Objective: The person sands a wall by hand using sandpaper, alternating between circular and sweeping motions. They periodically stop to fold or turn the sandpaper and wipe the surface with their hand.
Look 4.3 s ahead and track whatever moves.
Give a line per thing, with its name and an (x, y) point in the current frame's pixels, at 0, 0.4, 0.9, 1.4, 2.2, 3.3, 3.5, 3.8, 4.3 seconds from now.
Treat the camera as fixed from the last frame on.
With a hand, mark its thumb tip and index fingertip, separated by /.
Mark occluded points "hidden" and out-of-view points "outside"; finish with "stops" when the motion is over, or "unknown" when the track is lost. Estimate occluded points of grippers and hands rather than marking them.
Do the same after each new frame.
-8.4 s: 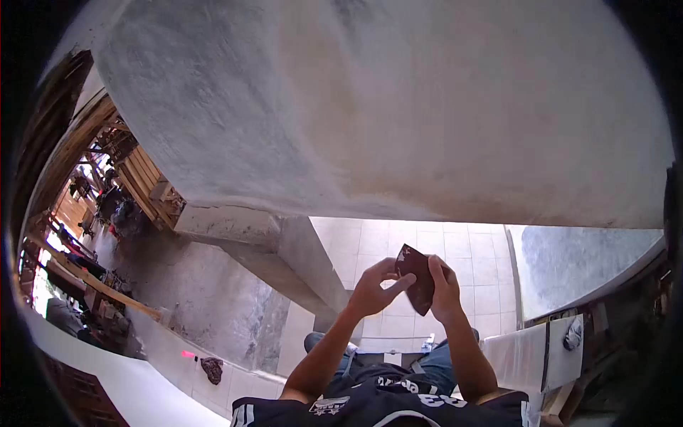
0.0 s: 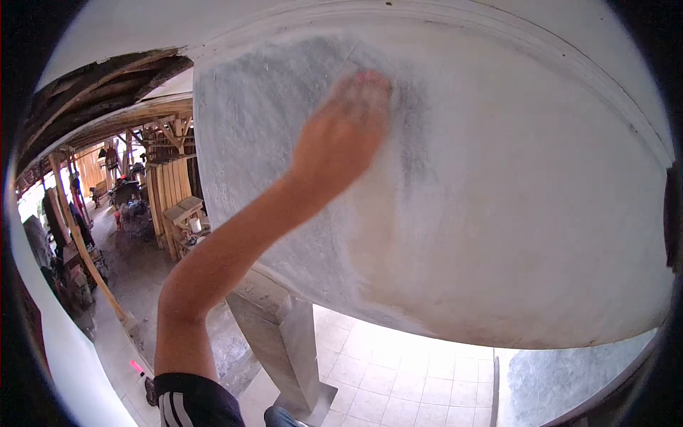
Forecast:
folded sandpaper sheet: (357, 98) (349, 118) (355, 107) (394, 254) (393, 345) (415, 186) (403, 144) (416, 221) (407, 211)
left hand: (367, 111)/(377, 78) (361, 124)/(367, 94) (366, 118)/(366, 86) (388, 274)/(383, 265) (375, 334)/(379, 322) (345, 395)/(346, 391) (350, 401)/(350, 397) (339, 403)/(340, 399) (333, 400)/(333, 397)

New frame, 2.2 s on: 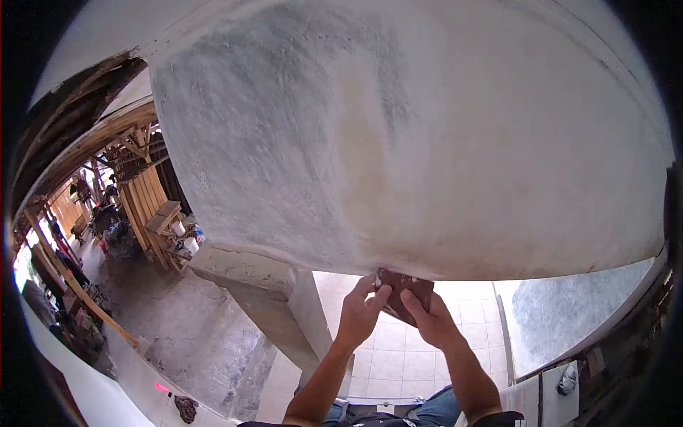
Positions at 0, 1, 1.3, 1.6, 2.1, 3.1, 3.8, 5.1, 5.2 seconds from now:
folded sandpaper sheet: (404, 294) (399, 132) (381, 92) (406, 165) (396, 157) (378, 127) (349, 98) (315, 62) (308, 53)
left hand: (384, 286)/(386, 274) (367, 356)/(366, 352) (373, 361)/(372, 358) (363, 366)/(363, 362) (356, 364)/(355, 361) (372, 356)/(373, 351) (395, 328)/(404, 315) (354, 78)/(333, 39) (357, 70)/(336, 32)
right hand: (402, 295)/(396, 281) (377, 150)/(362, 117) (367, 112)/(349, 80) (383, 167)/(371, 135) (373, 160)/(357, 128) (358, 138)/(343, 105) (327, 124)/(306, 96) (427, 229)/(422, 216) (424, 230)/(418, 218)

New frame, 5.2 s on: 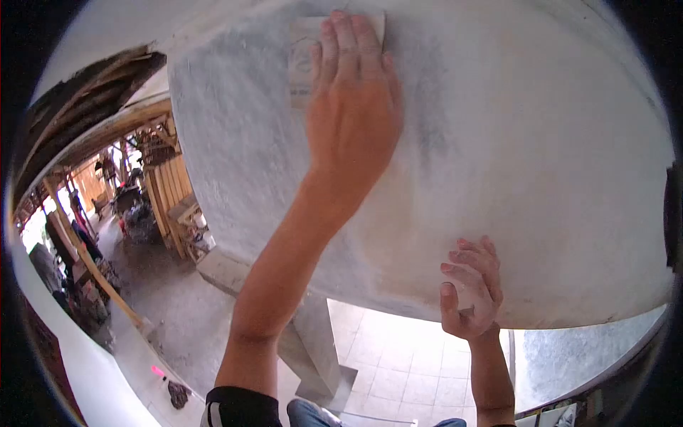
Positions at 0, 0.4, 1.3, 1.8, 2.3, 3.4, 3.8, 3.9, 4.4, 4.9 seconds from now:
folded sandpaper sheet: (333, 58) (351, 63) (387, 141) (391, 138) (403, 74) (365, 59) (361, 59) (402, 122) (383, 115) (359, 64)
left hand: (392, 83)/(368, 34) (409, 89)/(384, 40) (434, 145)/(418, 94) (438, 157)/(426, 105) (450, 113)/(436, 55) (435, 82)/(405, 33) (423, 85)/(387, 35) (438, 145)/(413, 92) (424, 134)/(402, 82) (410, 99)/(383, 47)
right hand: (449, 281)/(445, 269) (461, 284)/(457, 272) (470, 291)/(465, 284) (468, 292)/(465, 287) (465, 291)/(463, 287) (464, 291)/(461, 286) (463, 292)/(460, 286) (464, 293)/(460, 286) (470, 295)/(468, 290) (475, 297)/(472, 291)

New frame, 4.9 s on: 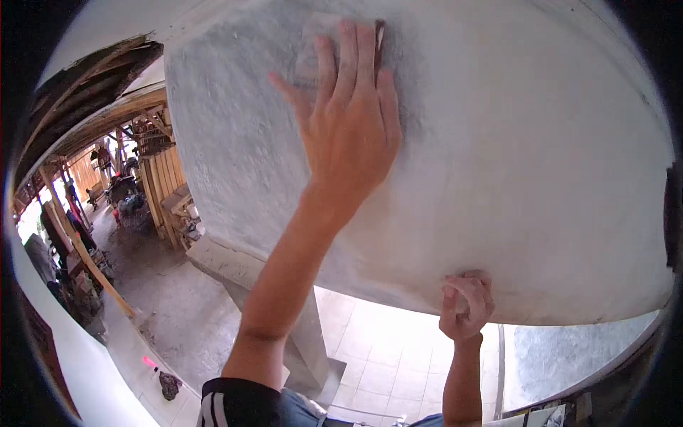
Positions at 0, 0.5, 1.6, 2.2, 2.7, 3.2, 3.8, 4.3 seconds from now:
folded sandpaper sheet: (337, 56) (331, 122) (346, 81) (350, 154) (327, 136) (313, 131) (325, 216) (323, 212)
left hand: (386, 88)/(362, 39) (374, 143)/(350, 96) (398, 102)/(379, 55) (386, 169)/(366, 123) (364, 163)/(342, 118) (356, 161)/(331, 115) (358, 228)/(337, 189) (352, 224)/(335, 187)

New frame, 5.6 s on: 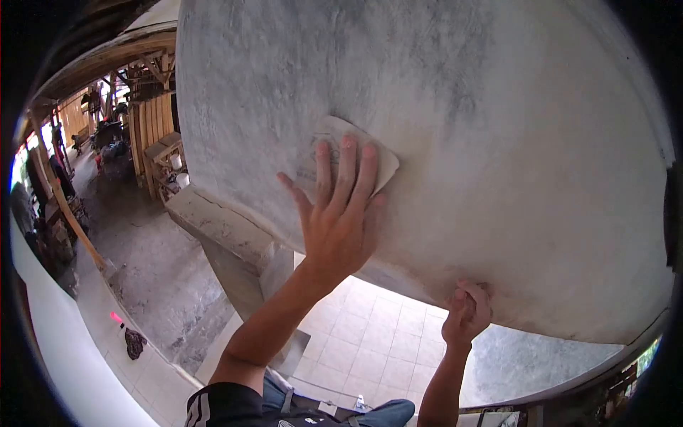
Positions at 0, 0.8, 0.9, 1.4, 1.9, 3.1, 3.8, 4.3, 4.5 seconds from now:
folded sandpaper sheet: (348, 162) (357, 135) (358, 132) (374, 75) (362, 83) (334, 171) (363, 94) (386, 107) (384, 198)
right hand: (457, 291)/(463, 283) (461, 292)/(462, 284) (460, 291)/(462, 282) (468, 292)/(472, 282) (465, 293)/(468, 281) (472, 301)/(473, 287) (465, 301)/(468, 292) (464, 301)/(466, 293) (459, 305)/(465, 294)

